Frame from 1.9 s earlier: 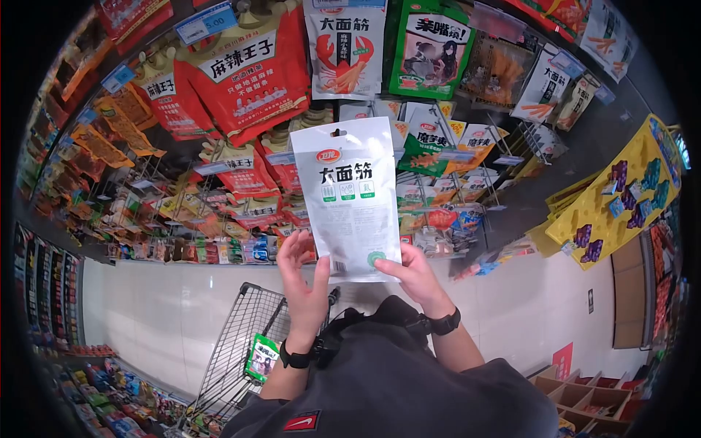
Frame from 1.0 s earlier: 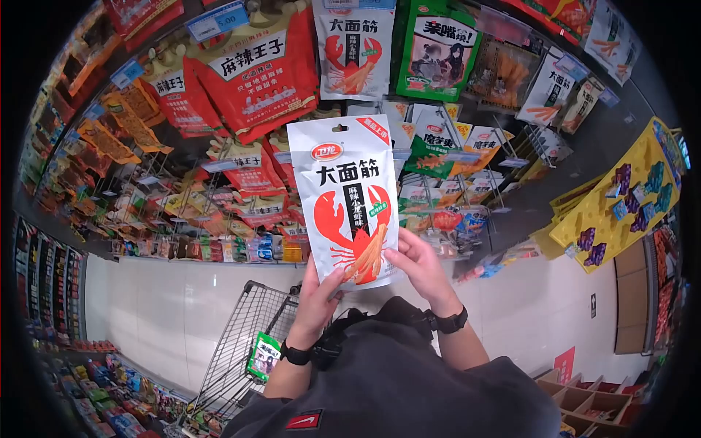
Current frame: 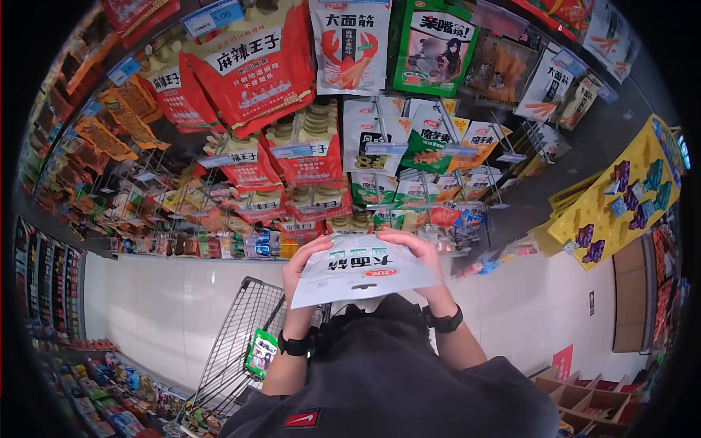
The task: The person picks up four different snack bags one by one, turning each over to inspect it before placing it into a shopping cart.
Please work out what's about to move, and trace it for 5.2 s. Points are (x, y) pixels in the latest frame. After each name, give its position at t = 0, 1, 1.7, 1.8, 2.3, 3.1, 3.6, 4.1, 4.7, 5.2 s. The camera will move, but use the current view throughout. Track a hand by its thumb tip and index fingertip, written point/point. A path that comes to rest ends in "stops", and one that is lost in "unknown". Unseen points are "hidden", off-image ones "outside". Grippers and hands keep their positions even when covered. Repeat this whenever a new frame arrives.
white crayfish snack bag: (359, 269) (350, 235) (362, 224) (362, 240) (346, 228) (319, 301) (275, 356) (274, 368) (303, 345) (320, 331)
left hand: (335, 264)/(329, 243) (321, 255)/(331, 247) (305, 239)/(332, 232) (312, 242)/(335, 238) (370, 267)/(366, 272) (333, 379)/(331, 386) outside/(265, 437) (253, 423)/(248, 417) (280, 363)/(282, 360) (293, 356)/(293, 353)
right hand: (385, 259)/(384, 237) (394, 243)/(387, 228) (411, 212)/(384, 221) (411, 210)/(384, 219) (418, 238)/(408, 229) (353, 339)/(337, 330) (281, 410)/(266, 399) (250, 368)/(244, 360) (258, 344)/(257, 343) (296, 314)/(299, 307)

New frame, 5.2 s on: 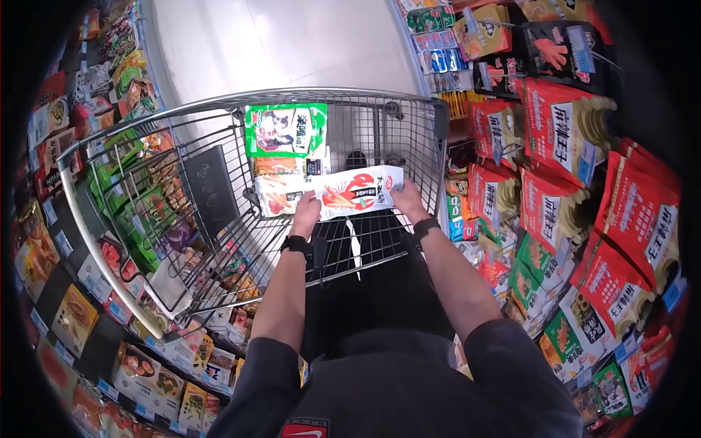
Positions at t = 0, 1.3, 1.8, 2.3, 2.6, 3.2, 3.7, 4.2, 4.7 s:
white crayfish snack bag: (356, 192) (367, 185) (371, 179) stops
wire shopping cart: (268, 197) (268, 197) (268, 197) (268, 197) (268, 197) (268, 197) (250, 216) (237, 196) (210, 125)
left hand: (318, 203)/(318, 192) (306, 206)/(315, 186) (312, 345)/(317, 324) (407, 408)/(420, 390) (481, 416)/(498, 397) (396, 352)/(383, 321) (310, 305)/(297, 282) (305, 281)/(289, 268) (301, 194)/(281, 179)
right hand: (391, 190)/(399, 183) (394, 229)/(390, 222) (437, 368)/(436, 348) (479, 411)/(485, 397) (502, 402)/(507, 389) (492, 366)/(493, 346) (439, 302)/(436, 281) (455, 300)/(455, 280) (463, 308)/(463, 287)

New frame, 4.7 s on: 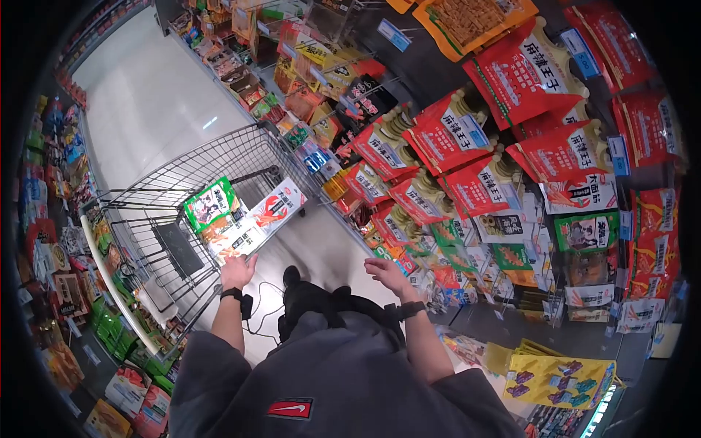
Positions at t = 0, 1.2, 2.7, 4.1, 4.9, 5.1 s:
red crown-top snack bag with yellow stripe: (561, 153) (561, 153) (548, 187) (530, 183) (539, 187) (544, 188)
wire shopping cart: (203, 235) (219, 176) stops
left hand: (256, 256)/(245, 258) (429, 187)/(425, 171) (528, 197)/(524, 187) (507, 182)/(503, 184) (507, 190)/(506, 177) (515, 192)/(512, 175)
right hand: (367, 268)/(365, 262) (538, 224)/(541, 214) (536, 232)/(536, 217) (529, 227)/(534, 212) (528, 224)/(531, 212) (527, 224)/(528, 214)

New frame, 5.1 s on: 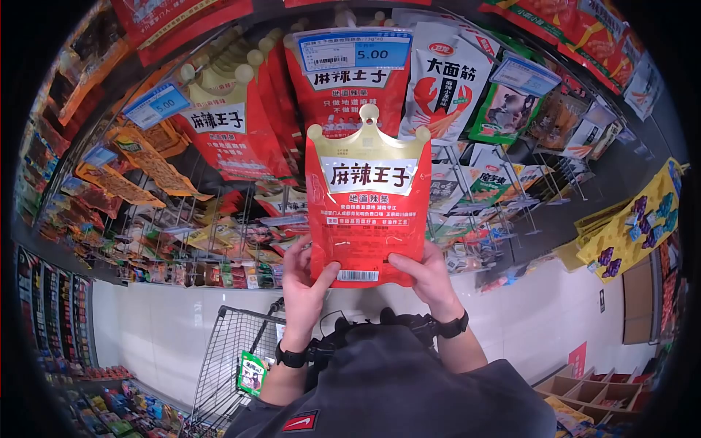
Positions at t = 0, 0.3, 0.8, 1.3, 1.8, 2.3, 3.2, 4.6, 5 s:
red crown-top snack bag with yellow stripe: (367, 204) (372, 203) (329, 210) (350, 216) (352, 244) (357, 284) (351, 264) (369, 271) (346, 299)
left hand: (336, 264)/(323, 244) (353, 284)/(334, 252) (291, 282)/(313, 254) (323, 261)/(315, 245) (326, 264)/(320, 252) (325, 275)/(316, 257) (291, 295)/(308, 277) (304, 284)/(334, 276) (351, 338)/(334, 323)
right hand: (394, 259)/(390, 239) (396, 264)/(390, 237) (391, 256)/(395, 217) (397, 250)/(396, 225) (392, 256)/(393, 239) (384, 273)/(387, 254) (412, 264)/(397, 245) (416, 258)/(400, 255) (379, 292)/(372, 288)

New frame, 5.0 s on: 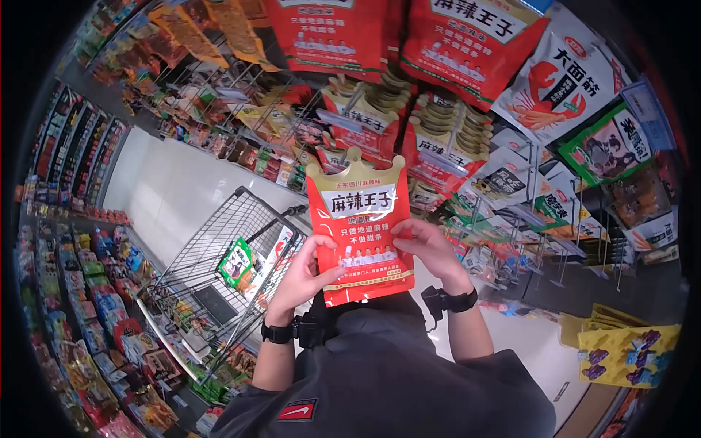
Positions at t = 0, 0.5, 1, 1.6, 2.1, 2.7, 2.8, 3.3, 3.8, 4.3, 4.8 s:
red crown-top snack bag with yellow stripe: (361, 230) (245, 233) (158, 282) (183, 252) (245, 240) (263, 239) stops
left hand: (344, 271)/(335, 247) (174, 291)/(197, 266) (156, 310)/(155, 300) (172, 269)/(176, 269) (234, 256)/(237, 257) (251, 253)/(252, 255) (252, 255)/(253, 254) (222, 250)/(225, 248) (200, 269)/(204, 263) (233, 281)/(239, 271) (297, 234)/(304, 214)
right hand: (397, 242)/(393, 233) (272, 256)/(270, 242) (182, 268)/(184, 247) (193, 227)/(194, 227) (254, 224)/(258, 225) (273, 226)/(277, 229) (275, 226)/(279, 228) (272, 238)/(274, 234) (263, 258)/(269, 253) (309, 271)/(314, 263) (360, 252)/(360, 242)

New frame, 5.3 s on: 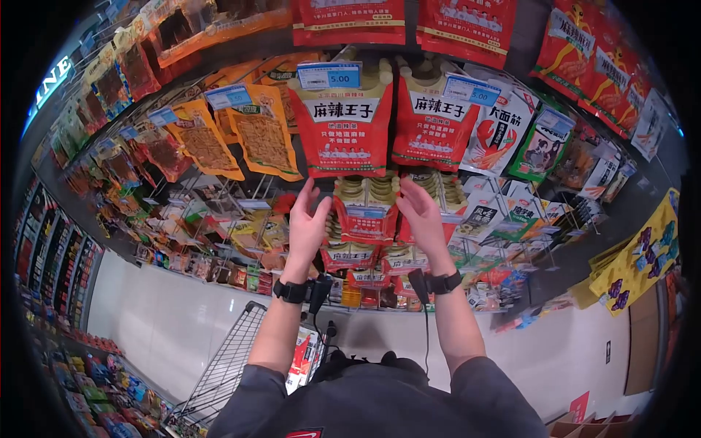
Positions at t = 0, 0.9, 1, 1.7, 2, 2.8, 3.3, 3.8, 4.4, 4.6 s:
red crown-top snack bag with green stripe: (344, 124) (334, 172) (327, 196) (361, 251) (354, 248) (362, 246) (358, 248) (347, 241) stops
left hand: (328, 199)/(313, 179) (313, 226)/(312, 205) (316, 248)/(318, 231) (339, 298)/(337, 277) (337, 299)/(330, 273) (374, 332)/(352, 273) (356, 326)/(339, 286) (325, 297)/(312, 274) (332, 298)/(315, 268) (341, 304)/(322, 271)
right hand: (399, 200)/(404, 180) (376, 220)/(379, 205) (372, 244)/(375, 227) (376, 292)/(376, 279) (371, 295)/(371, 275) (378, 289)/(374, 268) (384, 288)/(387, 260) (379, 292)/(382, 260) (380, 291)/(382, 260) (393, 285)/(371, 270)

